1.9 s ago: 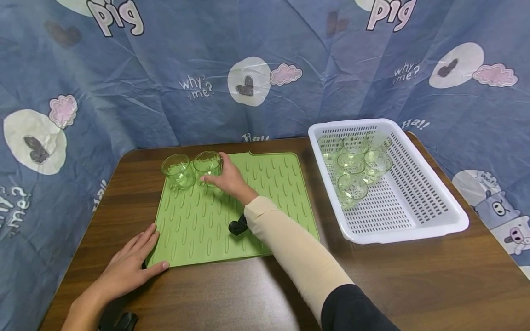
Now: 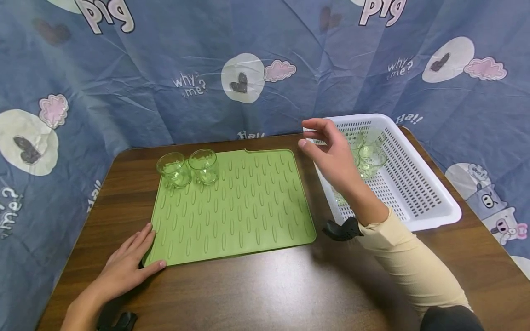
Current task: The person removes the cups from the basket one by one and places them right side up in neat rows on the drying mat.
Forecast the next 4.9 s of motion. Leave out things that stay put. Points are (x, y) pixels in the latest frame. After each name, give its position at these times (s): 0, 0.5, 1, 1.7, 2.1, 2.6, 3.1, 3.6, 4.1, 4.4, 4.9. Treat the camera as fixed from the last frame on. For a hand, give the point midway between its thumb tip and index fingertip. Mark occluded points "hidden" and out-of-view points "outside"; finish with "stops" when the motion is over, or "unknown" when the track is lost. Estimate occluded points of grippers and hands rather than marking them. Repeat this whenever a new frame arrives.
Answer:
clear green glass cup: (346, 186) (346, 186) (346, 186) (346, 186) (346, 186) (346, 186) (346, 189) (346, 189) (346, 189) (347, 187) (365, 167)
right hand: (294, 133) (345, 133) (374, 151) (356, 169) (344, 179) (339, 184) (334, 189) (334, 190) (334, 189) (336, 185) (353, 164)

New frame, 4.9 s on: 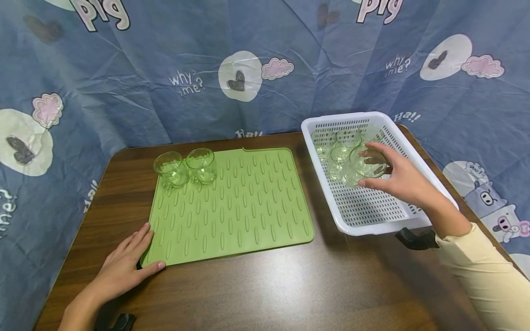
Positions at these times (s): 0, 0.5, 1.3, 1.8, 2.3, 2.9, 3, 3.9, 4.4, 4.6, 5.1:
clear green glass cup: (364, 165) (371, 151) (317, 138) (276, 134) (257, 143) (251, 144) (251, 145) (236, 162) stops
right hand: (352, 162) (359, 146) (306, 133) (265, 129) (247, 135) (243, 137) (242, 139) (228, 154) stops

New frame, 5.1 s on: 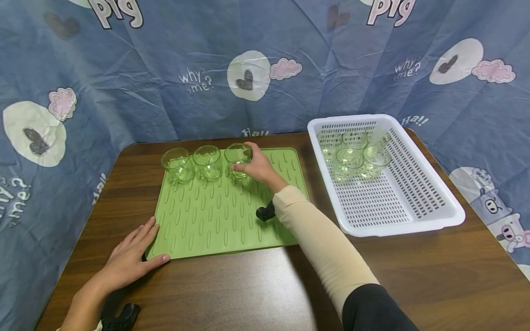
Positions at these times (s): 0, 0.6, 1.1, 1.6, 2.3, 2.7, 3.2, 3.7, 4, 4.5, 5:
right hand: (231, 154) (230, 149) (228, 148) (231, 155) (286, 133) (342, 125) (371, 126) (373, 139) (372, 144) (364, 155) (363, 156)

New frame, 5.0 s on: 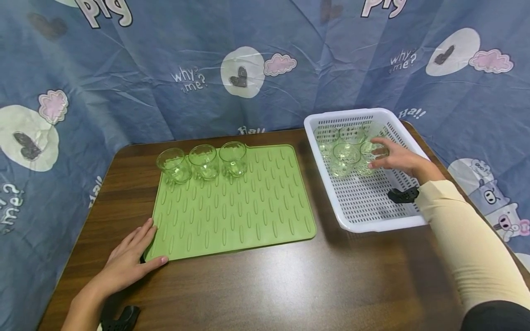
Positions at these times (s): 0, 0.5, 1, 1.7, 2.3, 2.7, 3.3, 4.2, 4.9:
clear green glass cup: (370, 156) (371, 156) (372, 151) (384, 128) (369, 119) (347, 118) (283, 130) (263, 144) (263, 154)
right hand: (360, 151) (360, 151) (361, 146) (374, 119) (359, 110) (336, 110) (275, 123) (255, 136) (255, 145)

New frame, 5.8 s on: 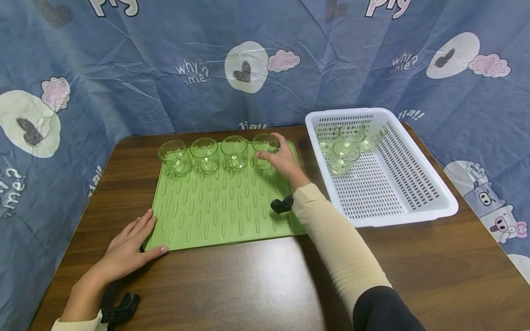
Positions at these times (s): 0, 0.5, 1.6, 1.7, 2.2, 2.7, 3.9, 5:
right hand: (256, 143) (256, 143) (254, 127) (252, 123) (290, 114) (327, 110) (345, 137) (344, 146)

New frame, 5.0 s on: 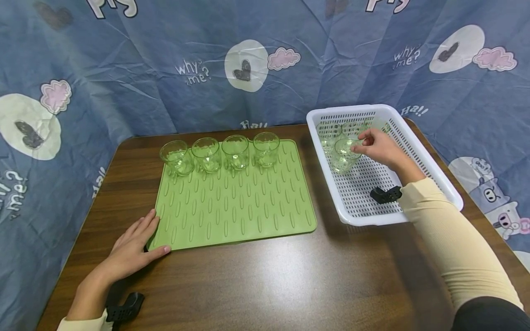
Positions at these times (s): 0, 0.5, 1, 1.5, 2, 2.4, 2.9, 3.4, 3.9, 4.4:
clear green glass cup: (345, 154) (345, 155) (344, 156) (345, 154) (346, 153) (352, 142) (354, 129) (338, 130) (324, 138) (299, 151)
right hand: (346, 143) (336, 151) (336, 153) unknown

